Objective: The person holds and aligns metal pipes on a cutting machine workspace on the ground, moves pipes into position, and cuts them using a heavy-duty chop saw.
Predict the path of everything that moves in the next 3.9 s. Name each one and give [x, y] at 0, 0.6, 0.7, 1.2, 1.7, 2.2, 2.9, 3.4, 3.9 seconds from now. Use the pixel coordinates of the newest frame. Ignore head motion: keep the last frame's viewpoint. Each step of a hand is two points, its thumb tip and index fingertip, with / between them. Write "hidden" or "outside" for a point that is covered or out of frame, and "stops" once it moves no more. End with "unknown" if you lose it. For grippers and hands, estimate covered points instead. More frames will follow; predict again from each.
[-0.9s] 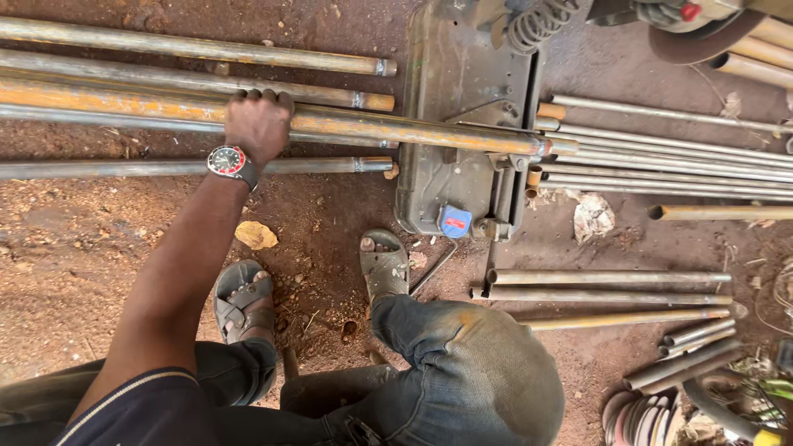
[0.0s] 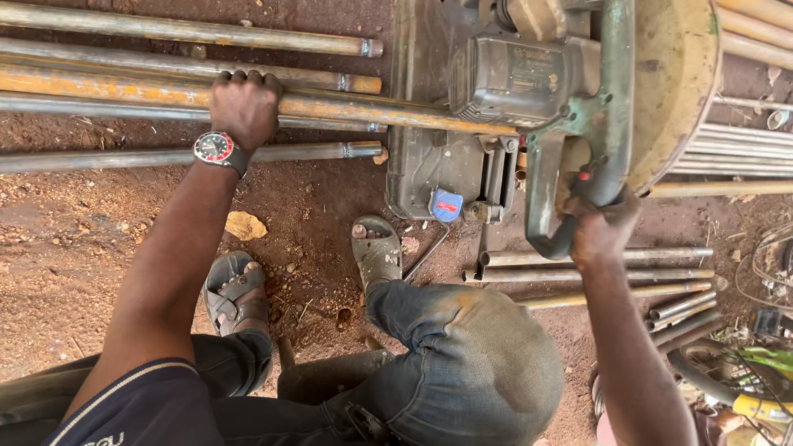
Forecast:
rusty steel pipe with red-marked end: [260, 103] [257, 103] [256, 103] [266, 106] [268, 115] [259, 122] [248, 157] stops
green Bosch chop saw: [589, 89] [577, 96] [576, 98] [565, 104] [554, 108] [551, 108] [546, 112] [542, 116] [541, 117]
left hand: [269, 89]/[262, 82] [270, 91]/[263, 83] [268, 91]/[259, 84] [258, 95]/[255, 85] [246, 91]/[260, 69] [276, 127]/[251, 78] [277, 103]/[257, 66] [295, 106]/[279, 74] [294, 107]/[272, 80]
right hand: [574, 201]/[584, 177] [553, 207]/[563, 184] [552, 207]/[560, 188] [543, 207]/[552, 191] [535, 205]/[544, 188] [532, 204]/[542, 190] [527, 206]/[536, 193] [521, 208]/[530, 197] [517, 210]/[525, 199]

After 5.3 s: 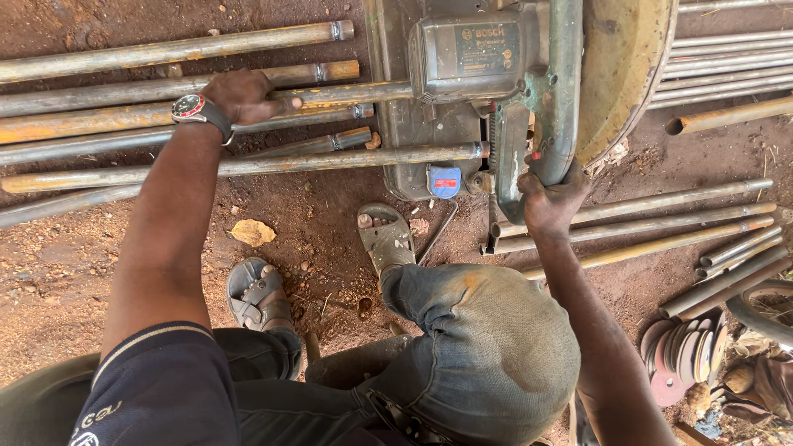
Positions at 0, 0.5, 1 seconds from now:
green Bosch chop saw: [543, 69] [539, 68] [551, 54]
right hand: [531, 177]/[539, 161] [530, 175]/[540, 161] [558, 161]/[565, 155]

